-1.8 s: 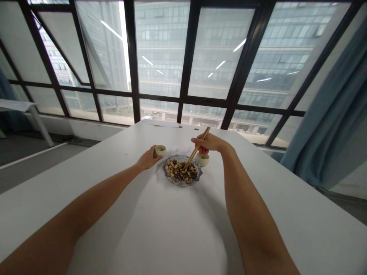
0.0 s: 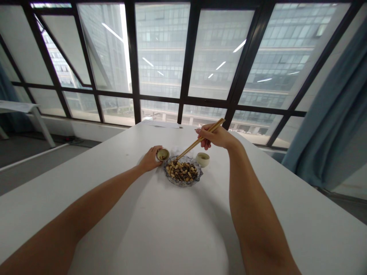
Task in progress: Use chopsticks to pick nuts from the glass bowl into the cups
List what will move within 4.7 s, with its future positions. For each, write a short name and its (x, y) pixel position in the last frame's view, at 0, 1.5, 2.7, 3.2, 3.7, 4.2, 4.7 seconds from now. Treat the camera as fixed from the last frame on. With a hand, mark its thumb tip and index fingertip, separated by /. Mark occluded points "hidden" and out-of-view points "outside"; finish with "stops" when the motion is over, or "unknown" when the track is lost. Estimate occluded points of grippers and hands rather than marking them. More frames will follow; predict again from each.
wooden chopsticks: (201, 139) (209, 136) (205, 151) (200, 153) (196, 147) (199, 152) (198, 144)
small brown nut: (177, 159) (186, 152) hidden hidden hidden hidden hidden
left hand: (162, 162)/(163, 148) (175, 154)/(174, 143) (174, 153)/(172, 144) (160, 153)/(155, 145) stops
right hand: (192, 130)/(199, 139) (203, 126)/(208, 135) (194, 139)/(204, 149) (192, 138)/(200, 149) (187, 142)/(195, 147) (189, 146)/(199, 150) (190, 139)/(197, 145)

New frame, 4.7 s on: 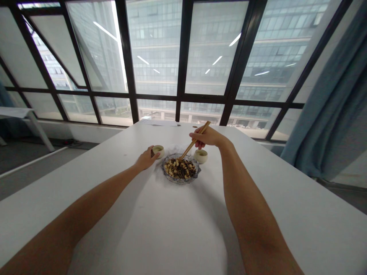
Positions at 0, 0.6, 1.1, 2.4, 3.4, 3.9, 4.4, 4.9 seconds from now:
wooden chopsticks: (194, 141) (196, 141) (193, 143) (204, 134) (205, 133) (205, 133) (204, 134) (209, 132)
small dark nut: hidden hidden hidden (180, 154) (179, 151) (180, 152) (181, 152) (186, 151)
left hand: (159, 153)/(154, 147) (160, 153)/(156, 147) (160, 153)/(154, 146) (159, 155)/(153, 146) (160, 158)/(155, 146) (160, 157)/(154, 148) (160, 157)/(154, 149) (173, 148)/(167, 137)
right hand: (186, 136)/(193, 142) (185, 136)/(195, 142) (184, 140)/(192, 144) (196, 128)/(203, 134) (196, 125)/(204, 133) (196, 127)/(203, 133) (196, 128)/(203, 134) (200, 127)/(207, 133)

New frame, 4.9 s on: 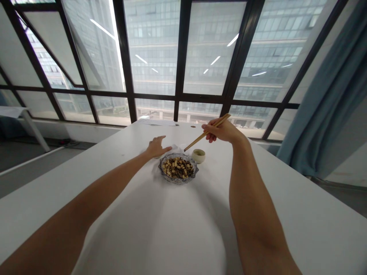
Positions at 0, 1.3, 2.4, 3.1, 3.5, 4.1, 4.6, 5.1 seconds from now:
wooden chopsticks: (207, 132) (214, 128) (220, 129) (219, 137) (220, 131) (194, 145) (200, 138) (197, 142)
small dark nut: (185, 150) (190, 142) (200, 145) hidden hidden hidden hidden hidden
left hand: (171, 148)/(165, 137) (187, 152)/(184, 139) (191, 151)/(188, 140) (200, 163)/(204, 145) (197, 159)/(198, 146) (158, 149)/(153, 141) (161, 155)/(154, 145) (162, 155)/(155, 145)
right hand: (198, 127)/(205, 133) (208, 121)/(213, 128) (212, 124)/(218, 130) (209, 134)/(218, 139) (213, 121)/(219, 131) (184, 141)/(194, 146) (191, 132)/(198, 141) (187, 136)/(196, 144)

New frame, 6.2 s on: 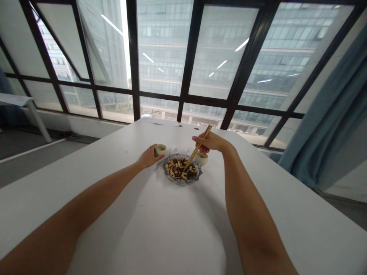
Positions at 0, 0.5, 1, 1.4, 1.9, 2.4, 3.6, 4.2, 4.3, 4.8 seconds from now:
wooden chopsticks: (197, 148) (202, 144) (204, 139) (205, 135) (208, 136) (210, 136) (197, 136) (204, 151) (197, 153) (194, 154)
reddish brown nut: hidden hidden (185, 156) (174, 153) (187, 154) (188, 154) hidden hidden hidden hidden
left hand: (164, 155)/(159, 145) (163, 156)/(157, 145) (162, 157)/(158, 146) (159, 159)/(159, 146) (161, 157)/(157, 145) (166, 150)/(161, 139) (177, 152)/(179, 139) (172, 150)/(170, 141) (167, 149)/(164, 142) (161, 153)/(153, 144)
right hand: (189, 138)/(197, 147) (193, 137)/(200, 144) (195, 130)/(203, 139) (204, 122)/(205, 133) (200, 127)/(207, 137) (202, 127)/(208, 136) (191, 129)/(196, 137) (192, 143)/(203, 150) (187, 146)/(198, 151) (185, 149)/(195, 152)

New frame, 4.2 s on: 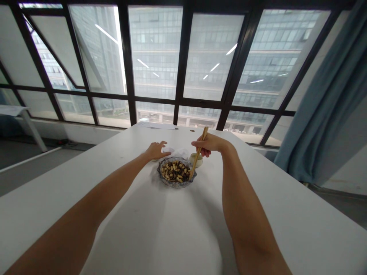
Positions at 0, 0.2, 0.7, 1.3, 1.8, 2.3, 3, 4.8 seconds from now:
wooden chopsticks: (199, 152) (192, 154) (189, 155) (189, 150) (192, 155) (191, 145) (189, 149) (195, 143)
left hand: (169, 153)/(167, 144) (163, 152)/(161, 145) (158, 157)/(150, 148) stops
right hand: (187, 145)/(198, 152) (182, 148)/(193, 153) (180, 151)/(190, 154) (180, 148)/(189, 150) (182, 151)/(192, 153) (182, 143)/(189, 147) (181, 145)/(189, 148) (185, 139)/(194, 144)

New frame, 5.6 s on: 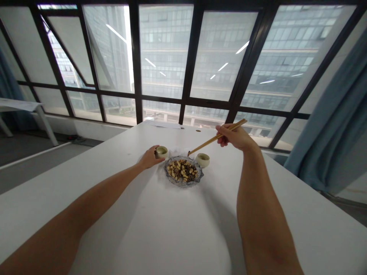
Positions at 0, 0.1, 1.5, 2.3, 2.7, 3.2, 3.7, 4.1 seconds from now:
wooden chopsticks: (217, 137) (217, 137) (214, 138) (203, 136) (214, 144) (203, 145) (200, 152) (206, 141)
reddish brown nut: (189, 154) (191, 155) (191, 154) (181, 146) hidden hidden hidden hidden
left hand: (164, 159)/(160, 146) (164, 160)/(161, 146) (179, 152)/(174, 141) (182, 154)/(181, 140) (180, 153)/(176, 144) (164, 154)/(157, 145) stops
right hand: (212, 126)/(218, 136) (210, 127)/(217, 136) (207, 129)/(214, 137) (196, 129)/(202, 136) (203, 134)/(213, 144) (194, 136)/(202, 145) (191, 146)/(201, 151) (197, 131)/(204, 141)

